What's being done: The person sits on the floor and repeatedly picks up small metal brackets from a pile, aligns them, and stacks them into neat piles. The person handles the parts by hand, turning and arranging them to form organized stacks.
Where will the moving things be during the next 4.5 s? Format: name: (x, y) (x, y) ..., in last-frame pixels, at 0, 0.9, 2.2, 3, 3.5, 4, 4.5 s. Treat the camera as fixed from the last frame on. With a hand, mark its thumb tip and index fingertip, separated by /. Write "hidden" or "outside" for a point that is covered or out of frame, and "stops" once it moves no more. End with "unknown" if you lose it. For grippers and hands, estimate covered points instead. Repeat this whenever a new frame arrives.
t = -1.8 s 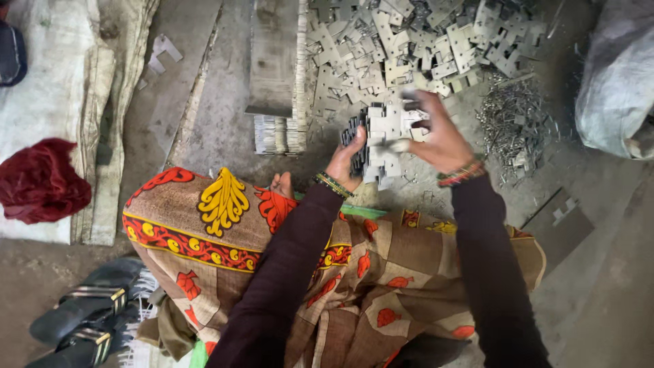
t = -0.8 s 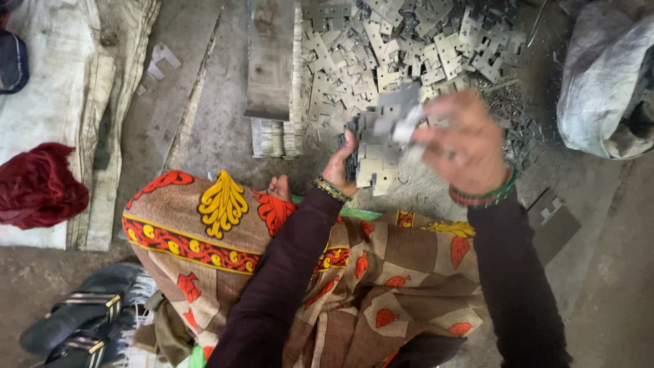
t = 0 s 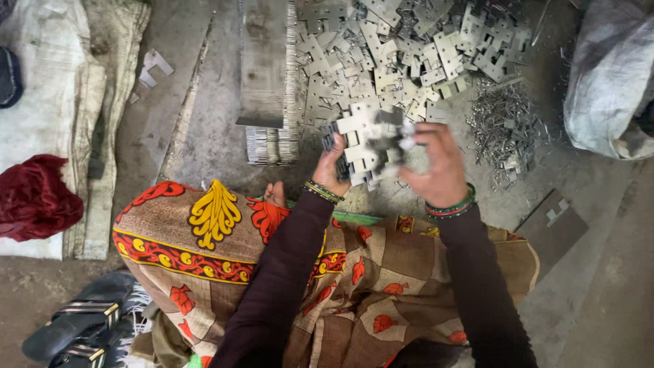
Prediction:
stack of metal brackets: (358, 145) (361, 149) (319, 162) (344, 161) (355, 165) (361, 168) (367, 167)
left hand: (338, 133)/(357, 127) (328, 131)/(357, 126) (273, 148)/(308, 129) (354, 178)/(319, 140) (346, 185)/(351, 138) (350, 189)/(349, 143) (354, 187)/(351, 142)
right hand: (410, 157)/(420, 133) (434, 141)/(454, 144) (432, 152)/(440, 155) (357, 186)/(364, 141) (363, 167)/(381, 127) (404, 150)/(395, 128) (368, 184)/(391, 140)

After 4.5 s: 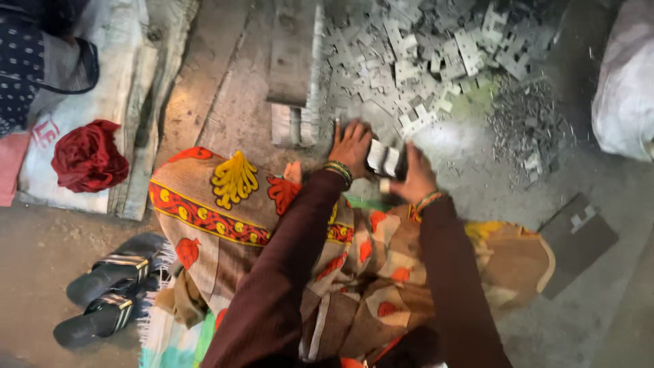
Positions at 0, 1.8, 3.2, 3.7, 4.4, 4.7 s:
stack of metal brackets: (385, 159) (354, 31) hidden hidden hidden hidden
stack of metal brackets: hidden hidden hidden hidden (360, 138) (348, 130)
notched metal bracket: hidden hidden (409, 100) (408, 125) hidden hidden
left hand: (372, 178)/(372, 136) (295, 13)/outside (341, 105)/(365, 111) (352, 110)/(370, 123) (346, 102)/(374, 117) (350, 101)/(365, 115)
right hand: (386, 176)/(410, 136) (357, 57)/(357, 20) (403, 120)/(406, 103) (420, 124)/(424, 115) (412, 92)/(418, 67) (418, 98)/(428, 94)

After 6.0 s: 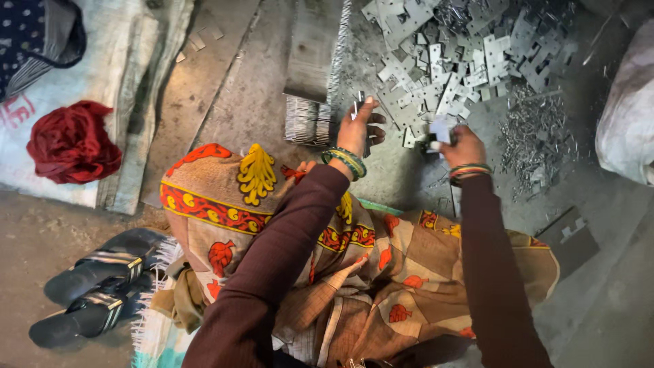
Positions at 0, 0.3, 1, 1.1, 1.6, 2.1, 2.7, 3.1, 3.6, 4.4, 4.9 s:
stack of metal brackets: (363, 123) (370, 125) (384, 124) (382, 128) (375, 121) (358, 116) (355, 102) (367, 100) (373, 102) (364, 93) (366, 96)
left hand: (369, 98)/(376, 104) (358, 89)/(380, 104) (374, 90)/(409, 116) (373, 89)/(409, 116) (363, 88)/(389, 100) (361, 90)/(367, 99) (357, 84)/(362, 92) (354, 70)/(379, 81) (353, 73)/(388, 82) (354, 72)/(380, 75) (353, 74)/(381, 78)
right hand: (435, 142)/(449, 127) (409, 115)/(418, 105) (422, 102)/(426, 69) (426, 120)/(430, 86) (414, 119)/(423, 109) (411, 128)/(419, 127) (403, 81)/(409, 74) (416, 17)/outside (386, 30)/(404, 11) outside (402, 6)/outside

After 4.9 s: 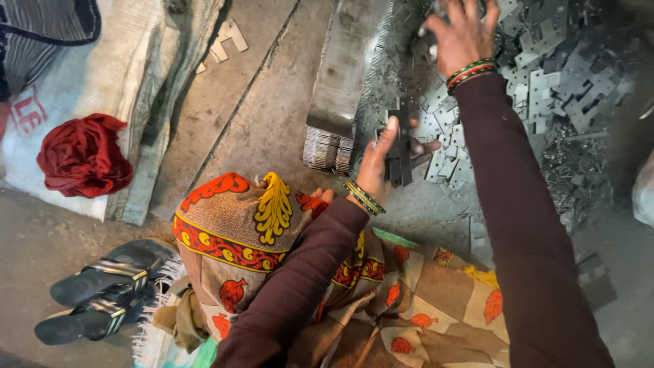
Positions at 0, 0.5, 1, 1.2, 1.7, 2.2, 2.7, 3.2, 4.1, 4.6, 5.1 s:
stack of metal brackets: (396, 145) (402, 161) (415, 186) (405, 174) (401, 166) (403, 168) (382, 154) (390, 164) (374, 144) (411, 182) (394, 165)
left hand: (386, 122)/(416, 126) (406, 137)/(416, 142) (408, 153)/(433, 171) (413, 153)/(421, 162) (411, 147)/(414, 150) (418, 154)/(419, 153) (393, 134)/(395, 131) (392, 133)/(411, 141) (380, 125)/(381, 125) (411, 151)/(439, 164) (406, 148)/(413, 147)
right hand: (447, 39)/(433, 26) (490, 164)/(492, 148) (459, 177)/(477, 183) (462, 182)/(458, 187) (477, 194)/(466, 166) (450, 178)/(452, 159) (444, 163)/(445, 140) (446, 152)/(461, 137) (418, 114)/(435, 98) (454, 158)/(461, 139) (455, 171)/(453, 164)

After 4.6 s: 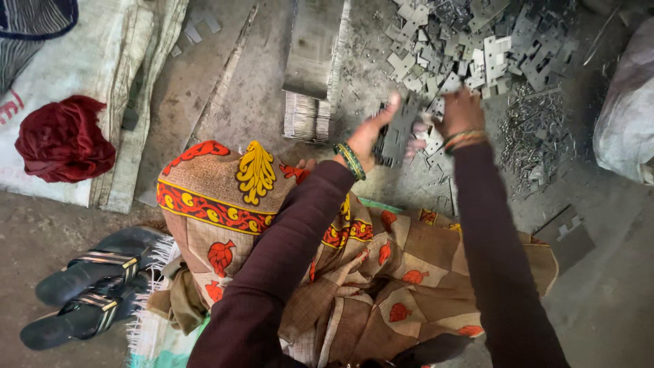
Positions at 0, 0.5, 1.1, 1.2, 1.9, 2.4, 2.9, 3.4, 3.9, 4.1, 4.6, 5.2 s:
stack of metal brackets: (394, 131) (378, 121) (382, 116) (383, 116) (390, 125) (389, 131) (412, 145) (403, 132) (383, 114) (388, 114) (402, 125) (398, 120)
notched metal bracket: hidden hidden (455, 102) (406, 124) hidden hidden hidden hidden hidden hidden hidden hidden
left hand: (390, 98)/(418, 112) (387, 99)/(393, 104) (392, 96)/(396, 98) (387, 95)/(396, 99) (386, 95)/(407, 109) (390, 97)/(407, 114) (410, 125)/(433, 132) (410, 120)/(418, 115) (398, 115)/(386, 102) (397, 108)/(391, 98) (400, 107)/(418, 104) (400, 108)/(408, 105)
right hand: (434, 117)/(438, 99) (436, 128)/(434, 122) (462, 105)/(465, 98) (446, 116)/(450, 111) (417, 102)/(421, 94) (459, 91)/(457, 84) (461, 175)/(464, 147) (466, 151)/(443, 122) (430, 131)/(433, 112) (427, 135)/(428, 105) (471, 121)/(504, 113) (440, 126)/(467, 114)

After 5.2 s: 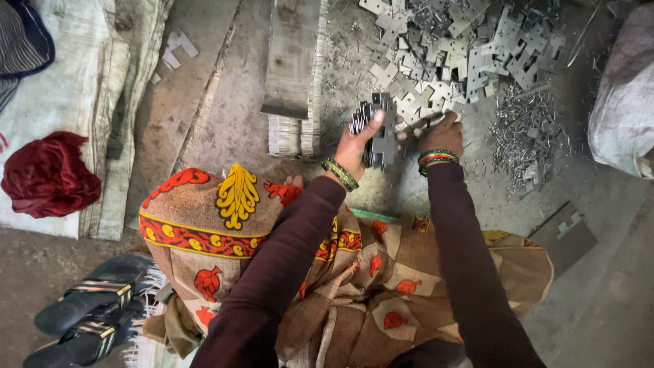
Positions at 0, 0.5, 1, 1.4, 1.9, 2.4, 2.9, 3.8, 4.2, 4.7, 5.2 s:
stack of metal brackets: (376, 128) (374, 124) (356, 106) (343, 100) (348, 100) (346, 94) (354, 110) (329, 153) (334, 146) (371, 144) (379, 155)
notched metal bracket: hidden hidden hidden hidden hidden hidden hidden (466, 150) (422, 150) hidden hidden
left hand: (377, 116)/(387, 111) (372, 107)/(376, 104) (338, 92)/(354, 80) (330, 85)/(339, 77) (313, 83)/(351, 72) (344, 92)/(345, 77) (333, 92)/(360, 81) (297, 142)/(329, 122) (313, 133)/(340, 123) (348, 130)/(373, 123) (362, 173)/(365, 132)
right hand: (426, 128)/(452, 114) (418, 121)/(434, 100) (415, 116)/(419, 104) (375, 100)/(369, 68) (391, 102)/(399, 77) (414, 64)/(413, 52) (401, 127)/(417, 110) (458, 145)/(467, 142) (424, 156)/(432, 155) (367, 168)/(392, 131) (381, 176)/(411, 138)

